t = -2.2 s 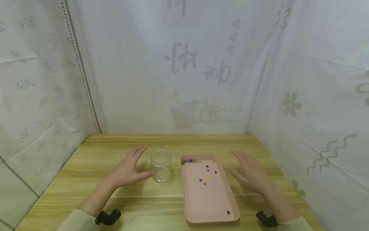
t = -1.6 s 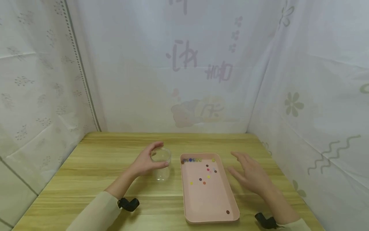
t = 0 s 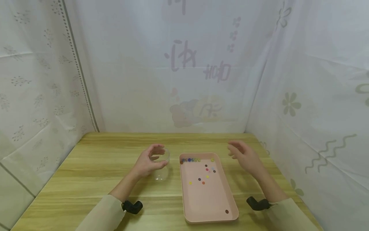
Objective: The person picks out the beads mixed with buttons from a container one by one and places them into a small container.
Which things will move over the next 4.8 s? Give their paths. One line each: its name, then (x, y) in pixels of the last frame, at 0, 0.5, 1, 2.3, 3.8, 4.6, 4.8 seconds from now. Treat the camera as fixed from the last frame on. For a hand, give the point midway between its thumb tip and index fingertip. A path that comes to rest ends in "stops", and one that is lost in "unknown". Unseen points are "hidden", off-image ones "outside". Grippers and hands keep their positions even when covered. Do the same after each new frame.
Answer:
right hand: (236, 145) (224, 140) (211, 142) (193, 153) (188, 165) stops

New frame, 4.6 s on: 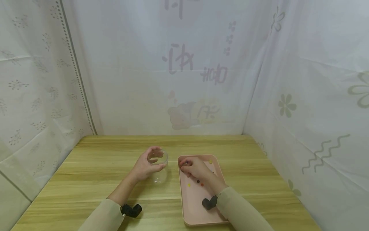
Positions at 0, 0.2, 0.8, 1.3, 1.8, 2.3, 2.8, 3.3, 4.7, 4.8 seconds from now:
amber glass bead: (180, 167) (180, 166) (183, 163) (187, 158) (187, 151) (181, 148) (172, 146) (164, 147) (160, 155) (160, 155)
right hand: (186, 167) (187, 167) (188, 163) (193, 157) (193, 152) (186, 149) (177, 147) (170, 149) (166, 157) (166, 157)

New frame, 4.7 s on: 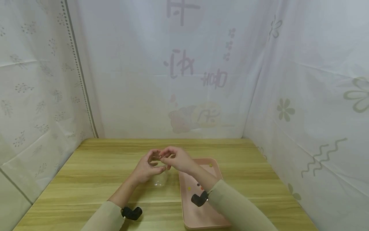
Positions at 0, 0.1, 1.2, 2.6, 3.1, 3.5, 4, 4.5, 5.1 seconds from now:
right hand: (166, 159) (166, 160) (184, 154) (199, 155) (190, 164) (186, 168) (187, 169) (187, 170) (187, 173)

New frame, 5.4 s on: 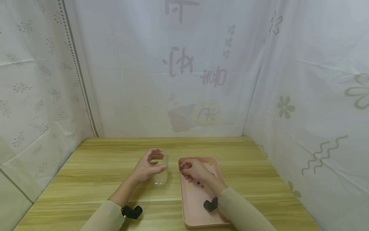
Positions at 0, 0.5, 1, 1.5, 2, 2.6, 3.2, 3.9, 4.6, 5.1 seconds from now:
teal glass bead: (182, 169) (182, 168) (185, 165) (186, 162) (186, 157) (182, 152) (175, 149) (167, 148) (163, 148) (163, 149)
right hand: (187, 171) (188, 170) (190, 166) (192, 163) (191, 159) (187, 153) (180, 150) (172, 150) (168, 149) (168, 150)

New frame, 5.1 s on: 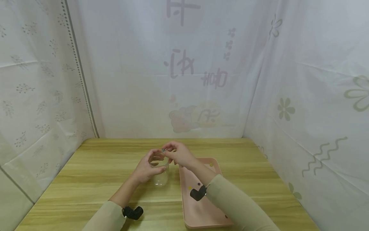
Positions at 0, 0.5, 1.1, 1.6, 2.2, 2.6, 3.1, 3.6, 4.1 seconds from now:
teal glass bead: (163, 151) (164, 164) (165, 182) hidden hidden hidden hidden hidden hidden
right hand: (168, 151) (171, 151) (182, 149) (189, 152) (194, 155) (193, 157) (189, 159) (187, 162) (190, 167)

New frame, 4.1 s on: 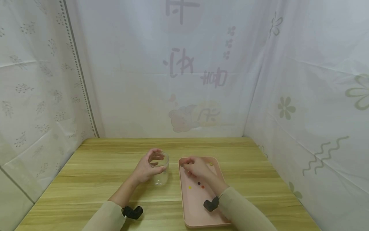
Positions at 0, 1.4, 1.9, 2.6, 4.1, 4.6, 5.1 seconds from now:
olive green glass bead: (182, 166) (181, 169) (183, 167) (185, 159) (179, 149) (176, 148) (173, 146)
right hand: (190, 166) (187, 170) (189, 169) (191, 160) (185, 150) (181, 149) (178, 147)

